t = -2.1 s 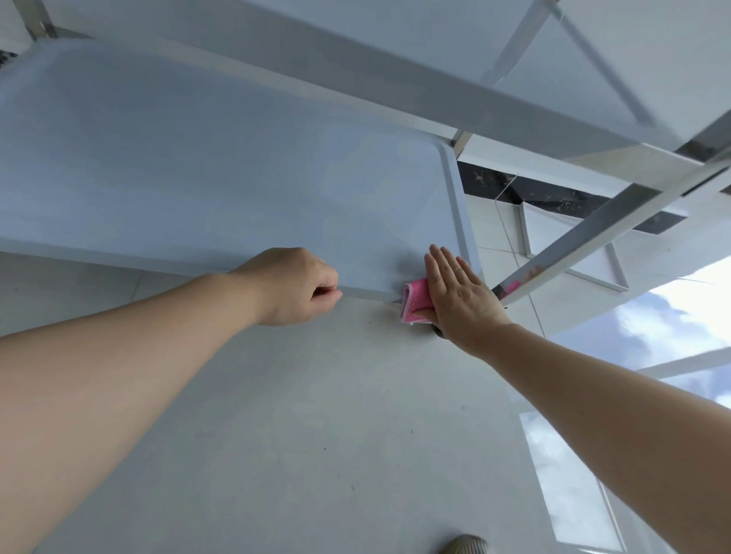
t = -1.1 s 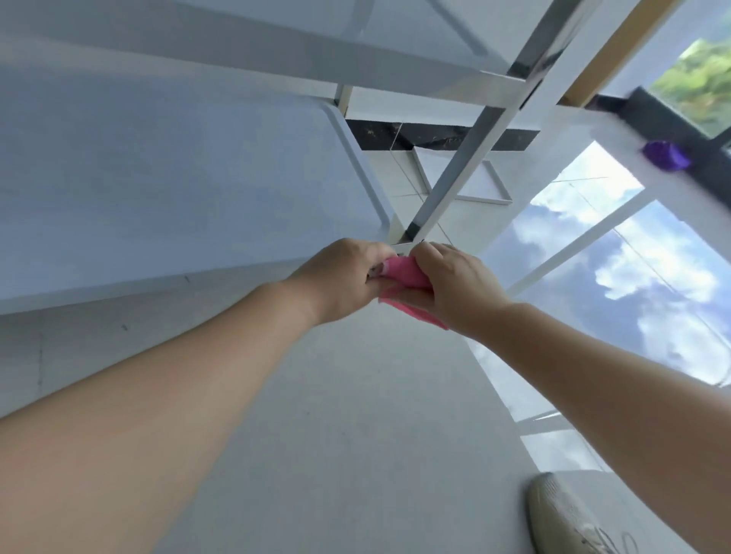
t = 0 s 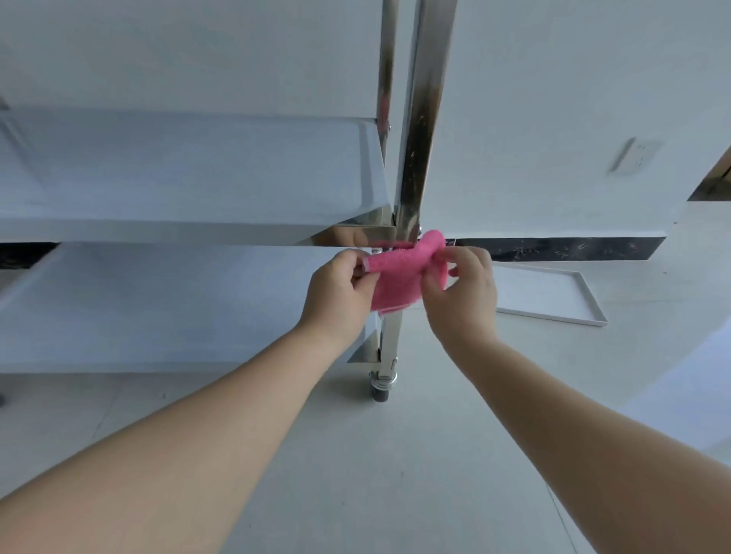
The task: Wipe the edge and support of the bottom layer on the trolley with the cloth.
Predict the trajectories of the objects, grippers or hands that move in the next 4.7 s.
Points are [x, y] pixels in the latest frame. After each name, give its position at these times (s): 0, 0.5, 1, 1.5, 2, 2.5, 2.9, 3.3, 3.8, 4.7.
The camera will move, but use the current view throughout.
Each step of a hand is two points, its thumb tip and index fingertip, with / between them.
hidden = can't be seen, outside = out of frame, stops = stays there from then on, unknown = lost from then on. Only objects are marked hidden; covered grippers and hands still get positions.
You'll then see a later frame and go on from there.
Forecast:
pink cloth: [402, 274] [393, 269] [393, 269] [383, 337] [385, 320] [389, 268] [422, 298] [479, 334] [562, 319] [506, 214]
left hand: [376, 263]/[378, 262] [370, 271]/[370, 265] [339, 311]/[348, 310] [321, 322]/[332, 322] [326, 326]/[335, 325] [324, 322]/[336, 320] [344, 330]/[355, 333] [361, 346]/[362, 351] [523, 328]/[521, 304] [487, 212]/[488, 212]
right hand: [432, 270]/[428, 259] [370, 260]/[391, 248] [378, 274]/[384, 260] [369, 341]/[382, 333] [373, 321]/[382, 314] [380, 261]/[390, 249] [398, 299]/[411, 282] [462, 308]/[469, 307] [546, 301]/[548, 289] [513, 211]/[518, 207]

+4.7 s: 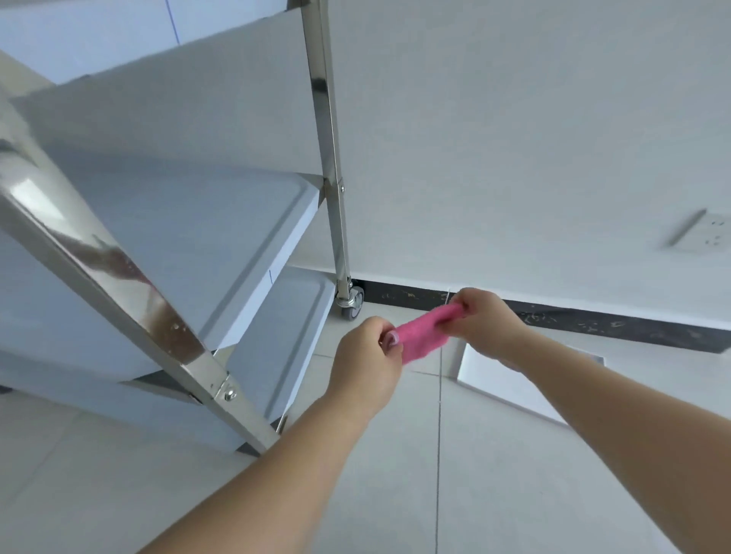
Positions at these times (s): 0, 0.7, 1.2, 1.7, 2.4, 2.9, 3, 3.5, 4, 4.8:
pink cloth: [424, 332] [361, 231] [336, 215] [333, 211] [334, 221] [341, 253] [341, 261] [337, 243] [338, 216] [349, 305]
left hand: [392, 332]/[396, 330] [344, 235]/[346, 231] [326, 222]/[327, 219] [316, 283]/[322, 276] [319, 341]/[313, 311] [318, 338]/[314, 309] [318, 339]/[313, 310] [316, 340]/[313, 310] [317, 340]/[314, 311] [341, 383]/[333, 358]
right hand: [441, 327]/[449, 321] [377, 221]/[379, 214] [337, 217]/[331, 203] [321, 207]/[329, 201] [324, 221]/[331, 214] [329, 253]/[335, 245] [330, 263]/[336, 253] [329, 241]/[336, 239] [329, 215]/[332, 201] [356, 313]/[347, 312]

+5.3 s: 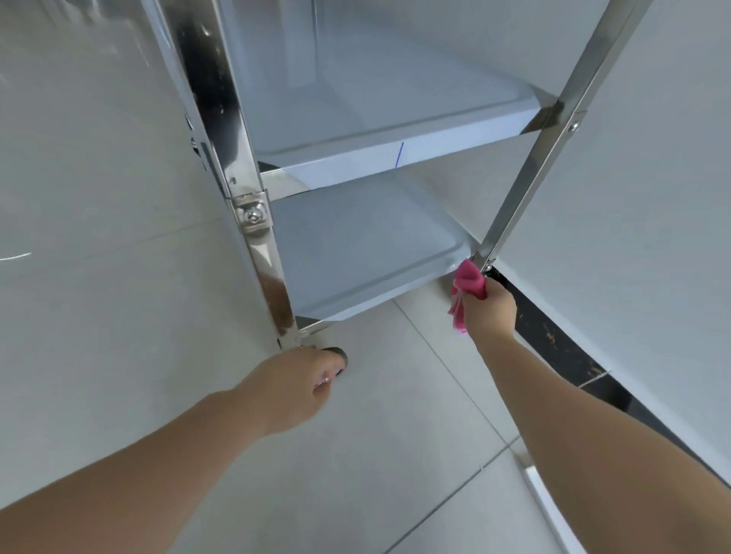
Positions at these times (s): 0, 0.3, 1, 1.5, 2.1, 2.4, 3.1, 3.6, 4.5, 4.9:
pink cloth: [466, 288] [464, 283] [440, 273] [379, 301] [314, 334] [313, 344] [465, 290] outside outside [723, 98]
three-tier steel trolley: [365, 114] [365, 114] [371, 140] [367, 123] [364, 115] [358, 107] [336, 36] [336, 36] [278, 69] [198, 79]
left hand: [326, 377]/[336, 374] [289, 359]/[288, 368] [284, 339]/[289, 334] [287, 337]/[288, 332] [286, 339]/[287, 330] [287, 335]/[283, 328] [404, 282]/[405, 293] [608, 23]/[595, 11] [605, 16]/[596, 13] [474, 69]/[510, 19]
right hand: [468, 294]/[460, 296] [474, 294]/[459, 286] [433, 275]/[436, 272] [372, 309]/[367, 308] [316, 347]/[301, 353] [308, 332]/[308, 361] [488, 280]/[464, 266] outside outside outside

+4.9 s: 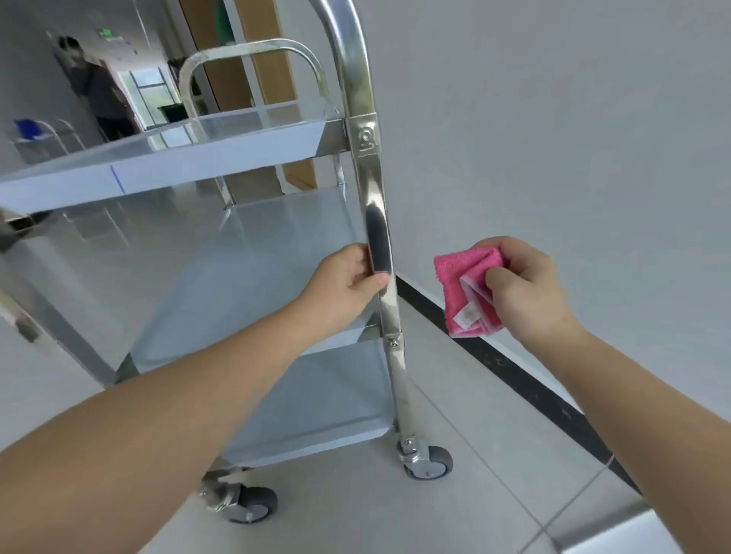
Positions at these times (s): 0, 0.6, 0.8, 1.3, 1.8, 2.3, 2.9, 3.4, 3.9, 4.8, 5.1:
pink cloth: [468, 290] [266, 317] [235, 324] [299, 312] [358, 264] [368, 253] [360, 279] [353, 272] [345, 283] [335, 303] [333, 305]
three-tier steel trolley: [263, 268] [219, 280] [209, 276] [191, 298] stops
left hand: [382, 277]/[389, 262] [82, 396]/[107, 366] [48, 404]/[72, 408] [282, 303]/[282, 298] [324, 263]/[327, 262] [332, 274]/[337, 271] [333, 318]/[323, 301] [326, 330]/[321, 306] [325, 332]/[322, 306] [323, 334]/[321, 308] [311, 360]/[300, 337]
right hand: [497, 279]/[466, 259] [287, 298]/[257, 286] [254, 304]/[226, 293] [318, 301]/[296, 287] [358, 259]/[354, 254] [371, 249]/[365, 248] [360, 277]/[360, 281] [353, 270]/[349, 270] [347, 285]/[341, 283] [338, 314]/[335, 294] [336, 312]/[328, 294]

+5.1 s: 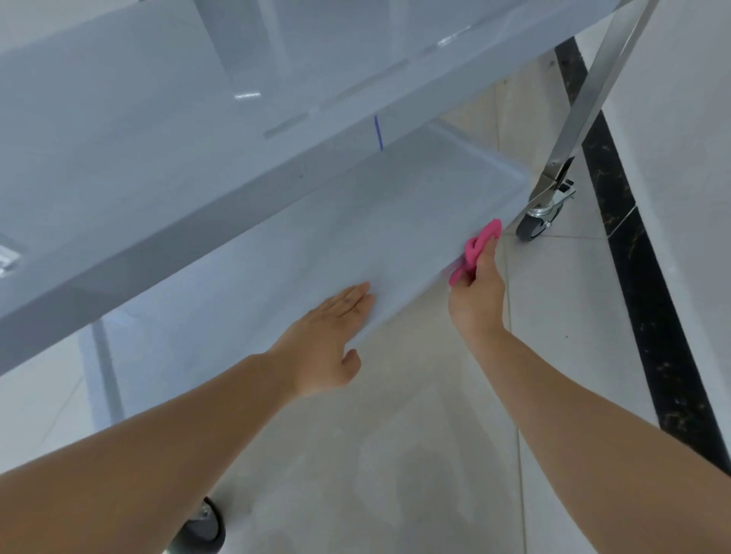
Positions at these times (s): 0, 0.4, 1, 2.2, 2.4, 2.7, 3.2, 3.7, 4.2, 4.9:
pink cloth: [476, 249] [447, 262] [382, 321] [255, 409] [221, 426] [229, 414] [232, 417] [191, 449] [87, 512] outside
left hand: [360, 346]/[373, 286] [349, 362]/[365, 295] [335, 370]/[358, 304] [178, 512]/[216, 420] [173, 508]/[212, 417] [184, 496]/[212, 407] [162, 507]/[188, 425] [37, 509]/[25, 481] [28, 504]/[35, 474] outside
right hand: [474, 263]/[478, 224] [444, 290]/[455, 247] [391, 339]/[414, 286] [299, 407]/[321, 352] [277, 402]/[292, 363] [280, 393]/[290, 364] [271, 410]/[304, 353] [241, 431]/[261, 374] [138, 488]/[168, 435] [138, 533]/[104, 525]

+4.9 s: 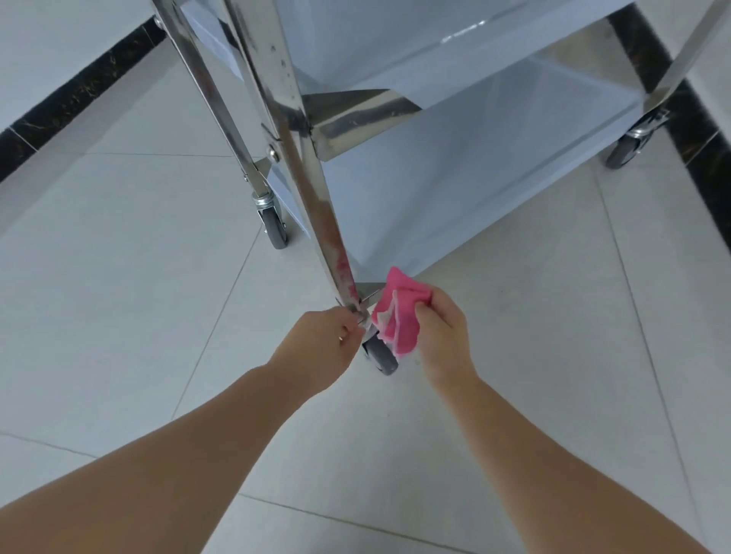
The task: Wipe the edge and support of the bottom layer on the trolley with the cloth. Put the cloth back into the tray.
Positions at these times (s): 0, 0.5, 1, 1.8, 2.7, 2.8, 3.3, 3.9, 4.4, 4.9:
pink cloth: [400, 310] [555, 323] outside outside outside outside stops
three-tier steel trolley: [434, 74] [434, 74] [434, 74] [434, 74] [434, 74] [434, 74] [434, 74] outside outside outside
left hand: [357, 323]/[351, 334] [557, 283]/[556, 276] outside outside outside outside unknown
right hand: [418, 310]/[399, 299] [591, 299]/[560, 305] outside outside outside outside unknown

